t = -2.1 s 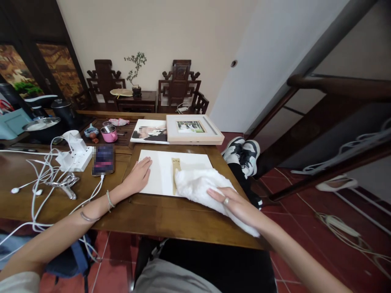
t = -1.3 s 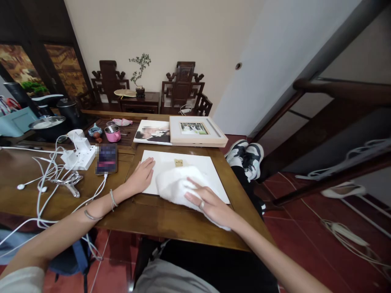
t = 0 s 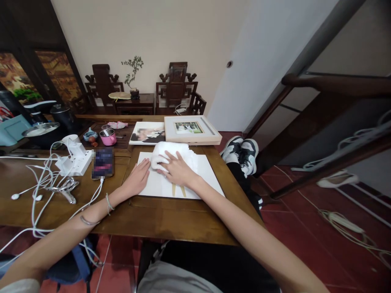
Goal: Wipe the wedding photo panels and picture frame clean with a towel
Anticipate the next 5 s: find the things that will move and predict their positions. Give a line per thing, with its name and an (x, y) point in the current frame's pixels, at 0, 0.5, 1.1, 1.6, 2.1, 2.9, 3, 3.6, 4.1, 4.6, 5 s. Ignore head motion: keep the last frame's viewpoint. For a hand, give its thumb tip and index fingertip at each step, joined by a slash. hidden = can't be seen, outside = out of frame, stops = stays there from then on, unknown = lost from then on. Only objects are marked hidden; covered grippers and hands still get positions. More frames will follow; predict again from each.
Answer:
white towel: (172, 158) (173, 178) (172, 192) (158, 153) (197, 161) (200, 162) (204, 171) (203, 156) (220, 198) (202, 160) (205, 190)
left hand: (150, 171)/(152, 162) (149, 172)/(152, 163) (144, 161)/(148, 158) (151, 172)/(154, 164) stops
right hand: (159, 171)/(157, 166) (170, 196)/(166, 192) (158, 217)/(156, 214) (144, 158)/(143, 156) (191, 171)/(188, 166) (196, 170)/(192, 165) (202, 185)/(197, 180) (201, 162)/(198, 158) (226, 225)/(214, 216) (193, 165)/(189, 163) (204, 210)/(196, 203)

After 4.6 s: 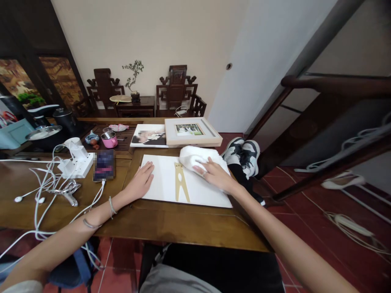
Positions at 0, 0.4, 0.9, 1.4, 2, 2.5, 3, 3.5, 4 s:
white towel: (202, 161) (206, 192) (195, 170) (190, 165) (185, 190) (176, 173) (178, 167) (171, 192) (164, 157)
left hand: (154, 175)/(156, 167) (154, 175)/(156, 167) (153, 175)/(155, 167) (153, 175)/(155, 167) (153, 175)/(156, 167) (152, 176)/(156, 166) (154, 174)/(156, 166) (147, 164)/(153, 161) (155, 175)/(156, 166)
right hand: (194, 167)/(189, 165) (205, 212)/(197, 205) (185, 182)/(181, 178) (180, 173)/(176, 170) (179, 211)/(176, 209) (162, 189)/(159, 183) (166, 179)/(165, 174) (167, 217)/(159, 218) (153, 154)/(153, 155)

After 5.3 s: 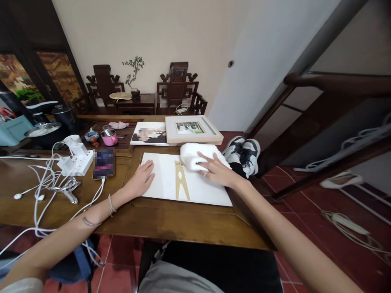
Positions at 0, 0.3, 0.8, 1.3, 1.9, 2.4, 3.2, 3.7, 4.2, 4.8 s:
white towel: (202, 159) (216, 192) (201, 157) (213, 191) (198, 188) (187, 160) (180, 159) (181, 192) (169, 171) (175, 158)
left hand: (154, 174)/(156, 165) (154, 174)/(156, 165) (154, 174)/(156, 165) (155, 174)/(156, 165) (155, 174)/(156, 164) (154, 174)/(156, 165) (154, 174)/(156, 165) (152, 173)/(155, 165) (148, 163)/(150, 155) (154, 174)/(157, 165)
right hand: (202, 171)/(194, 168) (226, 218)/(215, 220) (200, 164)/(192, 161) (223, 214)/(211, 213) (201, 213)/(185, 208) (182, 170)/(174, 163) (171, 171)/(164, 166) (174, 220)/(165, 213) (162, 192)/(154, 187) (171, 165)/(164, 162)

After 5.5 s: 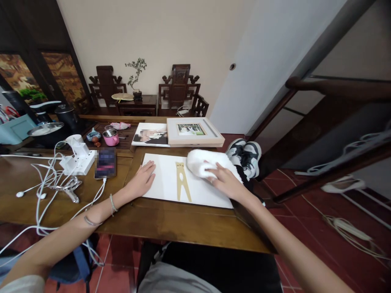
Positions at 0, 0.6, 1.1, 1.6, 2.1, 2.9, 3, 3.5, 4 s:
white towel: (211, 167) (203, 159) (220, 203) (197, 164) (190, 165) (224, 179) (222, 178) (199, 175) (251, 214)
dark wedding photo panel with white back and stand: (182, 178) (183, 178) (182, 178) (182, 179) (183, 179) (182, 178) (182, 178) (173, 171) (206, 161)
right hand: (209, 177)/(200, 175) (204, 164)/(198, 160) (232, 222)/(219, 218) (188, 174)/(178, 168) (186, 183)/(176, 178) (222, 195)/(211, 191) (220, 195)/(211, 192) (188, 196)/(177, 192) (226, 168)/(216, 162)

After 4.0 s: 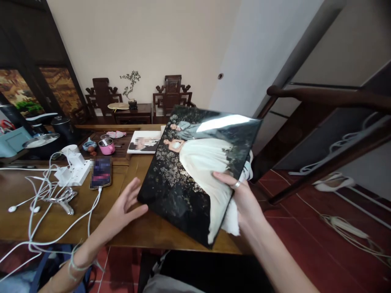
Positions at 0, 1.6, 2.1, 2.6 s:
white towel: (232, 216) (188, 188) stops
dark wedding photo panel with white back and stand: (195, 167) (136, 188) stops
left hand: (144, 206)/(139, 180) (122, 212)/(116, 197) (124, 204)/(119, 193) (123, 205)/(119, 195)
right hand: (213, 173)/(205, 168) (168, 161)/(168, 162) (151, 143)/(148, 144) unknown

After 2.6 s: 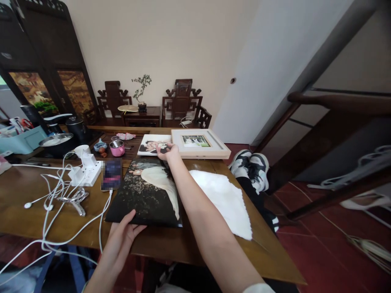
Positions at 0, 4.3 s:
dark wedding photo panel with white back and stand: (148, 190) (155, 159)
left hand: (136, 210)/(131, 199) (152, 156)/(152, 160)

